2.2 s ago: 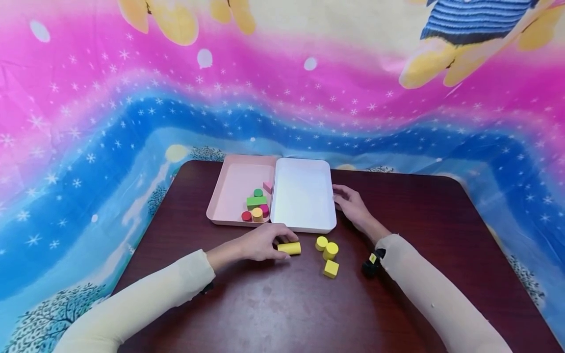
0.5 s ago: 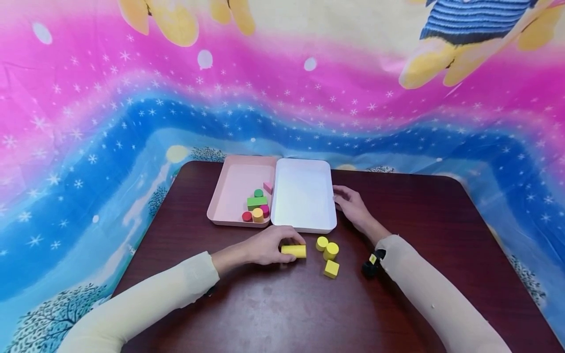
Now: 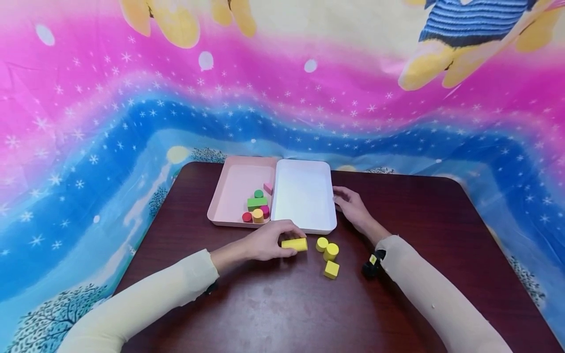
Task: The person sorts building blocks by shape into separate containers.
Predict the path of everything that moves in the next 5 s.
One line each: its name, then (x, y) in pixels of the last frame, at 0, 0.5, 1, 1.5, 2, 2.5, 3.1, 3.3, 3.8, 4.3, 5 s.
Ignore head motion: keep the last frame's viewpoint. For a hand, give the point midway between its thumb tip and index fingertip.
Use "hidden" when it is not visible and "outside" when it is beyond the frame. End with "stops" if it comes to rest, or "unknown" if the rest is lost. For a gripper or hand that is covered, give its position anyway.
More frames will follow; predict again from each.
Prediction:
long yellow rectangular block: (295, 244) (297, 232) (300, 225) (306, 218) (311, 210) (312, 217) (314, 221) (315, 225) stops
left hand: (304, 246) (306, 234) (309, 225) (315, 219) (319, 212) (320, 219) stops

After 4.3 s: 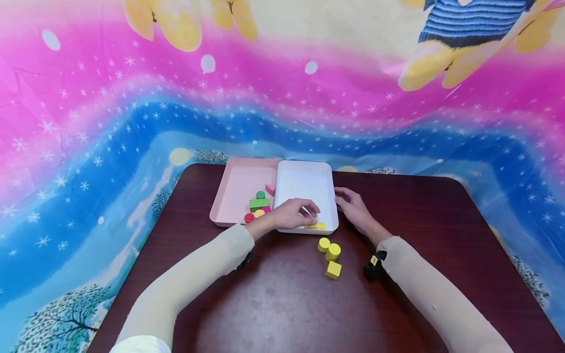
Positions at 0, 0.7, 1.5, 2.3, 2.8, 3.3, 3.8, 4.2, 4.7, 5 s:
left hand: (320, 219) (322, 222) (331, 229) (337, 242) (340, 249) stops

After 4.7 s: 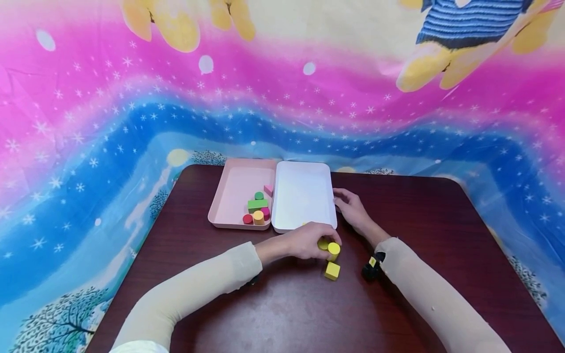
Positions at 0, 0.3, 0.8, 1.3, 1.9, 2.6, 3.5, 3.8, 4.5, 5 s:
tall yellow cylinder block: (334, 251) (334, 250) (335, 243) (334, 234) (326, 224) (315, 213) (314, 208) (317, 208) (322, 213) (323, 216)
left hand: (339, 253) (340, 252) (341, 244) (340, 235) (334, 224) (323, 213) (321, 209) (324, 209) (329, 214) (329, 216)

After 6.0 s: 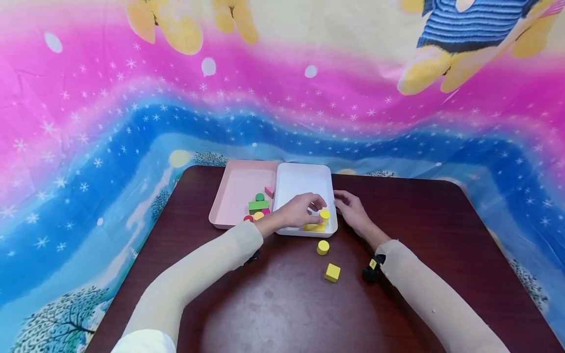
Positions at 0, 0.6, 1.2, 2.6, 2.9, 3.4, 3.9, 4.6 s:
left hand: (327, 215) (325, 215) (329, 220) (331, 239) (332, 244) (331, 246) (331, 249) (330, 257)

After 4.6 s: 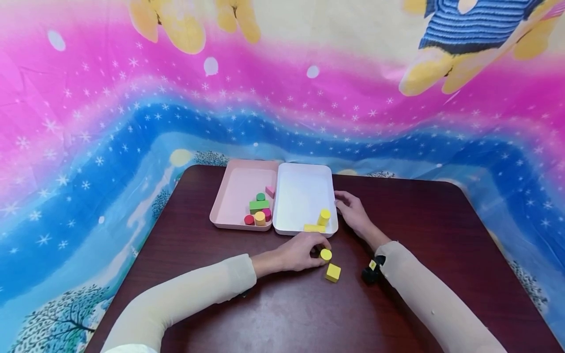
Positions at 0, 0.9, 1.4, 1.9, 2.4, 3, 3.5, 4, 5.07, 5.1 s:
short yellow cylinder block: (326, 256) (327, 247) (326, 231) (325, 227) (321, 220) (316, 214) (314, 212) (311, 212) (311, 216) (311, 216)
left hand: (331, 258) (332, 248) (331, 233) (330, 230) (326, 223) (322, 216) (319, 212) (317, 212) stops

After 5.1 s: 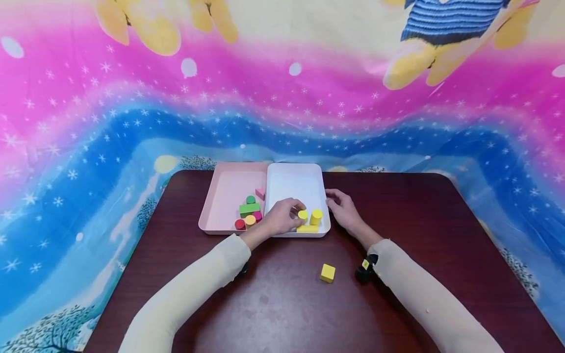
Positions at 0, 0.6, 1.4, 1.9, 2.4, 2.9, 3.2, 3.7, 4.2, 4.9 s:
left hand: (308, 216) (308, 212) (312, 215) (322, 229) (329, 246) (330, 253) (331, 259) (333, 267) (334, 272) (333, 274)

